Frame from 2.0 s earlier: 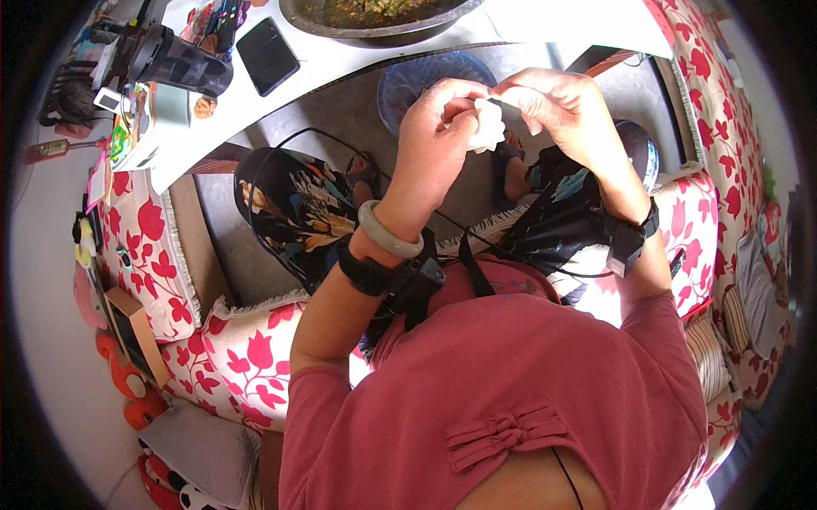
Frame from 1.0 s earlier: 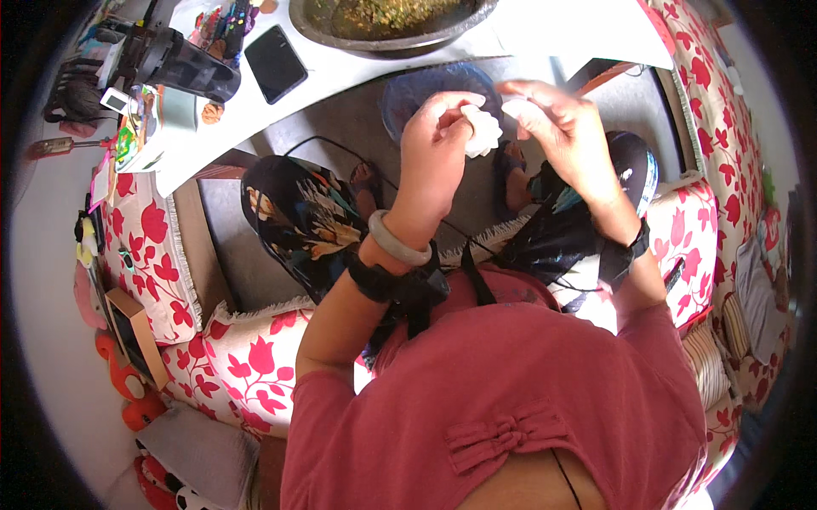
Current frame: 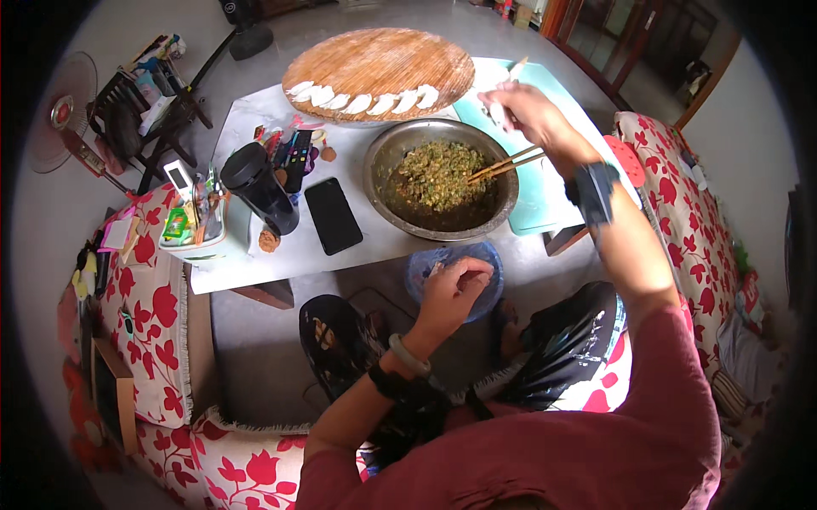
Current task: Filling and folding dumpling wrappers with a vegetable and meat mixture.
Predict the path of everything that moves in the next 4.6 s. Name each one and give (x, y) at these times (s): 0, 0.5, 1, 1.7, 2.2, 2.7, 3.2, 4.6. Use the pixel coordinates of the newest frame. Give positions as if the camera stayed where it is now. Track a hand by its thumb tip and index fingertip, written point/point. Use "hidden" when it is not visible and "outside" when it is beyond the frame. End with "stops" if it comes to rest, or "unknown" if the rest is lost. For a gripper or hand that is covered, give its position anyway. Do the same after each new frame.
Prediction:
pleated white dumpling: (495, 111) (464, 70) (567, 54) (552, 109) (528, 107) hidden hidden hidden
left hand: (481, 278)/(485, 271) (472, 285)/(474, 279) (469, 291)/(471, 286) (456, 303)/(455, 298) (429, 340)/(431, 322) (458, 311)/(460, 291) (472, 304)/(471, 292) (467, 302)/(469, 291)
right hand: (483, 95)/(481, 103) (465, 59)/(444, 71) (570, 58)/(532, 60) (550, 104)/(550, 109) (527, 109)/(532, 111) (547, 114)/(550, 117) (505, 58)/(499, 57) (585, 120)/(588, 121)

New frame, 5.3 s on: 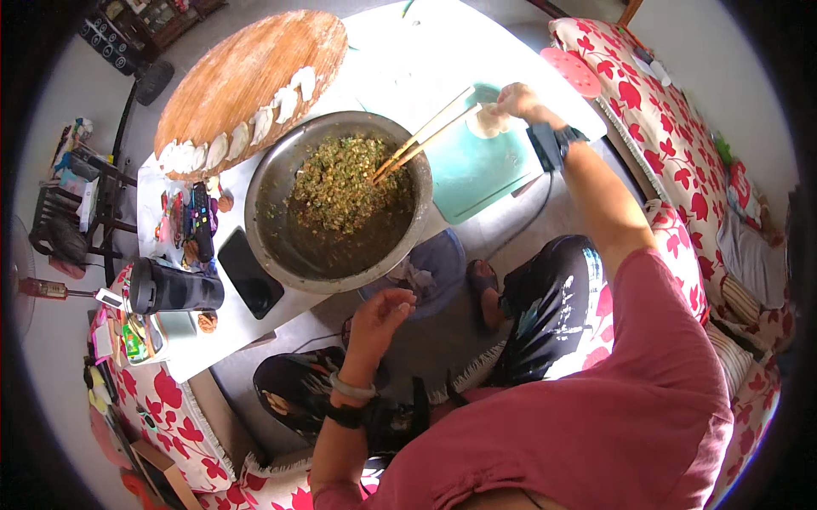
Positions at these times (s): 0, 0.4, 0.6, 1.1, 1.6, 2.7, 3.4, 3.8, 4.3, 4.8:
thin round dough wrapper: (489, 120) (482, 97) (459, 61) (444, 67) hidden hidden hidden hidden hidden hidden
round white dumpling wrapper: hidden (478, 124) (478, 124) (478, 124) hidden (492, 164) (435, 293) (395, 309) (291, 189) (297, 179)
left hand: (406, 306)/(409, 296) (406, 308)/(407, 300) (408, 310)/(409, 302) (410, 310)/(409, 301) (416, 317)/(417, 309) (414, 258)/(439, 246) (406, 286)/(439, 272) (350, 300)/(396, 281) (254, 186)/(280, 163) (277, 178)/(286, 160)
right hand: (496, 112)/(502, 108) (480, 83)/(483, 81) (463, 55)/(465, 54) (440, 73)/(440, 56) (508, 98)/(504, 90) (492, 150)/(493, 148) (415, 132)/(416, 124) (433, 117)/(429, 122) (430, 126)/(426, 134) (446, 123)/(434, 128)

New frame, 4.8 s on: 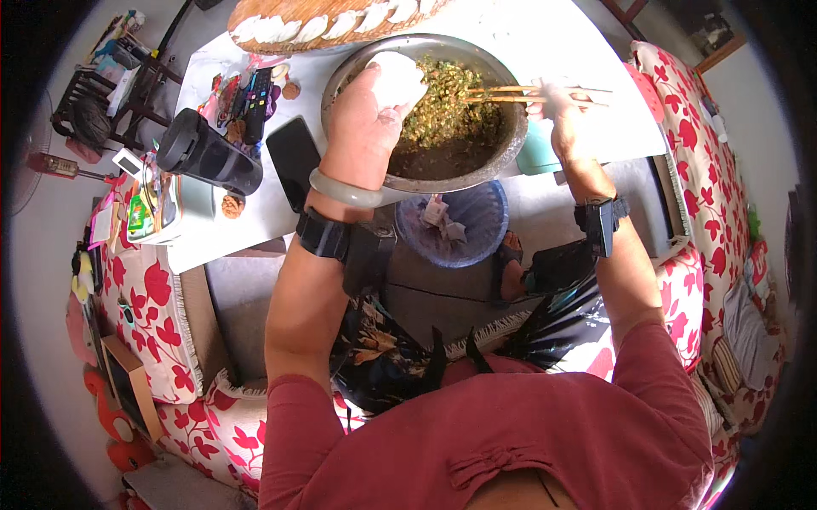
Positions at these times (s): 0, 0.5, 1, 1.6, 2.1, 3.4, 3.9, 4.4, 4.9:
round white dumpling wrapper: (396, 79) (400, 88) (407, 91) (434, 97) (435, 92) (396, 93) (395, 94) (394, 95) (414, 93)
pair of wooden chopsticks: (536, 94) (536, 84) (534, 74) (546, 76) (546, 79) (552, 68) (520, 68) (507, 72) (515, 112)
left hand: (379, 69)/(389, 59) (371, 67)/(392, 67) (371, 66)/(402, 69) (393, 61)/(440, 71) (394, 61)/(445, 68) (359, 67)/(401, 61) (355, 70)/(393, 63) (352, 69)/(390, 63) (364, 60)/(413, 62)
right hand: (547, 83)/(533, 84) (560, 73)/(546, 71) (542, 64)/(531, 63) (590, 64)/(580, 57) (590, 52)/(576, 51) (586, 50)/(570, 44) (543, 52)/(528, 54) (548, 58)/(534, 57) (538, 109)/(526, 98)

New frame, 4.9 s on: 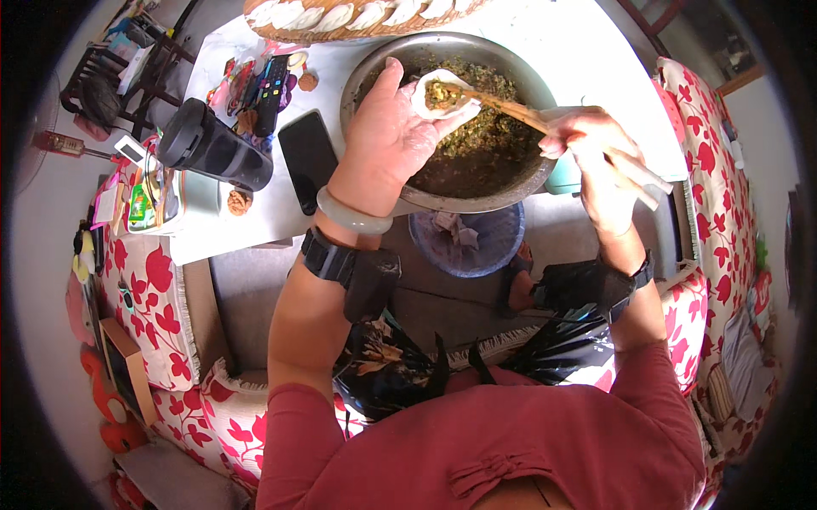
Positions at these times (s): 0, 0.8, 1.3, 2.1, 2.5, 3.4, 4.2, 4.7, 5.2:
round white dumpling wrapper: (442, 96) (459, 101) (452, 110) (507, 277) (502, 293) (500, 288) (506, 284) (510, 289) (514, 294)
pair of wooden chopsticks: (555, 134) (550, 98) (556, 98) hidden hidden hidden hidden hidden hidden
left hand: (392, 57)/(445, 63) (422, 58)/(469, 66) (412, 66)/(459, 70) (512, 277)/(530, 256) (514, 308)/(514, 273) (516, 305)/(513, 272) (522, 301)/(518, 269) (526, 305)/(526, 274) (531, 308)/(527, 280)
right hand: (581, 135)/(568, 120) (606, 75)/(587, 76) (575, 76)/(563, 82) (534, 273)/(535, 267) (529, 288)/(529, 272) (525, 291)/(523, 281) (530, 282)/(527, 278) (529, 291)/(532, 280) (538, 293)/(540, 284)

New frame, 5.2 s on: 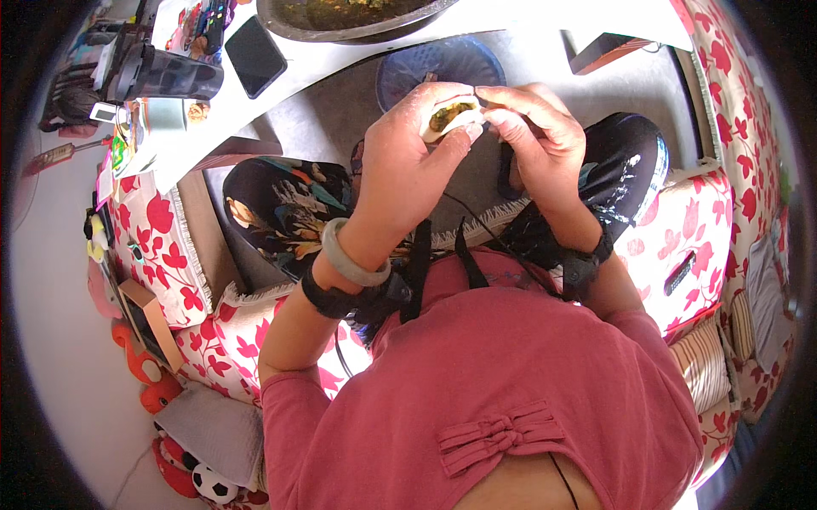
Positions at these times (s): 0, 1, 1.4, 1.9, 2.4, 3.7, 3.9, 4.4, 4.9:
round white dumpling wrapper: (453, 117) (457, 120) (460, 120) (456, 124) (461, 110) (464, 119) (468, 119) stops
left hand: (476, 129)/(467, 99) (480, 135)/(474, 84) (485, 133)/(475, 87) (482, 134)/(473, 88) (480, 133)/(475, 109) (487, 136)/(480, 112) (489, 138)/(481, 114) stops
right hand: (489, 117)/(487, 102) (487, 120)/(480, 104) (491, 116)/(489, 97) (483, 133)/(476, 111) (487, 118)/(486, 95) stops

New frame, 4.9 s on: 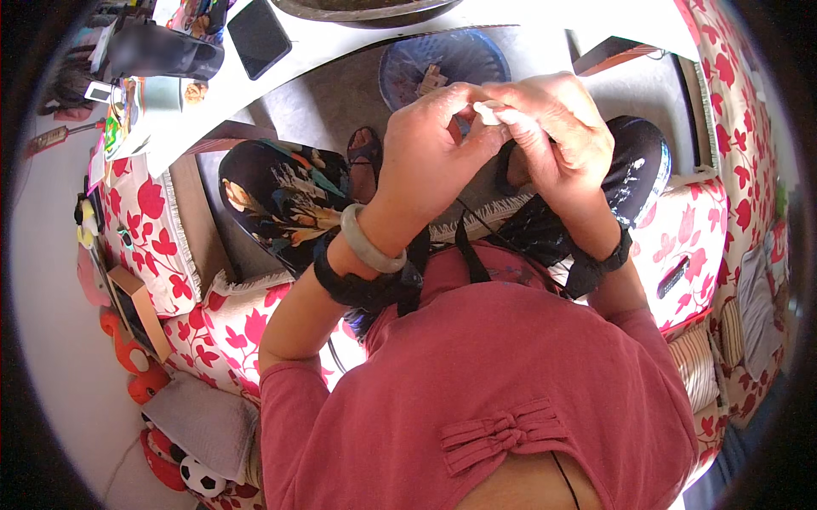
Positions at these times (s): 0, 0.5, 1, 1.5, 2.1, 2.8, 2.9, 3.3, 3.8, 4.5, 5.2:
round white dumpling wrapper: (486, 112) (478, 116) (466, 89) (457, 91) (458, 90) (460, 94) (461, 95) (463, 102) (461, 107) (462, 115) (466, 121)
left hand: (499, 124)/(489, 109) (500, 125)/(488, 105) (478, 95)/(473, 77) (461, 103)/(459, 76) (465, 97)/(469, 73) (465, 95)/(469, 74) (467, 96)/(472, 73) (464, 101)/(474, 76) (460, 104)/(469, 79) (458, 107)/(475, 90) (454, 112)/(475, 103)
right hand: (498, 115)/(498, 102) (477, 124)/(483, 98) (490, 111)/(484, 76) (483, 120)/(488, 81) (486, 129)/(493, 121) (490, 118)/(496, 114) (491, 123)/(497, 115) (492, 124)/(502, 123) (495, 125)/(501, 122) (494, 129)/(500, 124) (497, 126)/(509, 124)

